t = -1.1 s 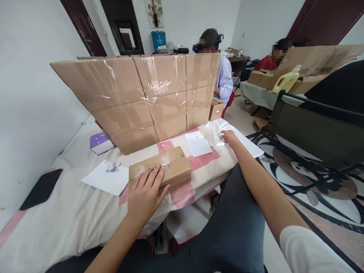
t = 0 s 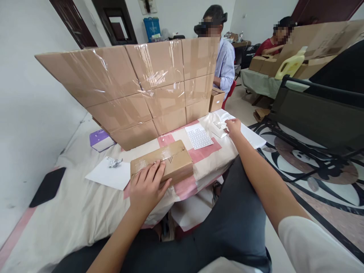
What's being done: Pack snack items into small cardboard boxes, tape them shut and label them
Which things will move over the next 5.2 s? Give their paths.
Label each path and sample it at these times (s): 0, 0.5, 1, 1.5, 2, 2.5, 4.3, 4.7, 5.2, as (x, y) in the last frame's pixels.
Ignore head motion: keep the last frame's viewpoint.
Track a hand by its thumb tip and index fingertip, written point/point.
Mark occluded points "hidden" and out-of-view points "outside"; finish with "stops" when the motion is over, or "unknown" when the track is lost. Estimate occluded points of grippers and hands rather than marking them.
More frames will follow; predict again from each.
strip of clear tape: hidden hidden hidden hidden hidden hidden (222, 133) (216, 129) (180, 136)
left hand: (168, 176)/(164, 162) (167, 177)/(165, 162) (167, 177)/(165, 162) (167, 178)/(164, 163) (167, 177)/(164, 163) (167, 177)/(163, 163) (166, 177)/(164, 164) (167, 174)/(166, 161) (170, 167)/(166, 156)

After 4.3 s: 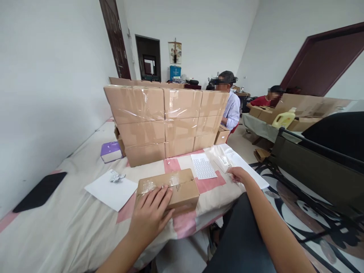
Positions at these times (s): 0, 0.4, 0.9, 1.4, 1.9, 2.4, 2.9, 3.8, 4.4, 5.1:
small cardboard box: (168, 191) (170, 190) (177, 189) (187, 190) (185, 193) (180, 195) (180, 194) (174, 190) stops
strip of clear tape: (225, 168) (220, 163) (193, 166) (196, 192) (197, 198) (190, 200) (187, 203) (162, 198) (153, 194) (149, 190)
left hand: (170, 205)/(172, 190) (173, 202)/(174, 187) (179, 194)/(177, 181) (195, 194)/(197, 193) (195, 200)/(197, 201) (188, 202)/(190, 207) (185, 205)/(189, 209) (165, 201)/(151, 200) (155, 192)/(141, 187) (153, 192)/(146, 172)
right hand: (224, 167)/(225, 168) (219, 166)/(221, 167) (196, 165)/(195, 170) (198, 194)/(196, 202) (201, 201)/(201, 208) (193, 201)/(188, 206) (189, 200)/(186, 183) (183, 194)/(179, 180) stops

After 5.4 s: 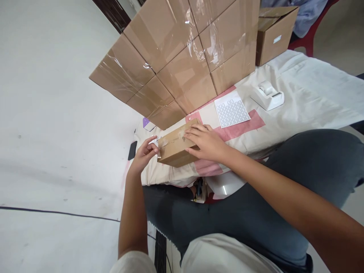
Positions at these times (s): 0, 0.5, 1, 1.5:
strip of clear tape: (160, 149) (161, 146) (162, 144) (165, 142)
left hand: (159, 149)/(158, 137) (164, 153)/(159, 136) (163, 148)/(158, 136) (165, 140)/(164, 138)

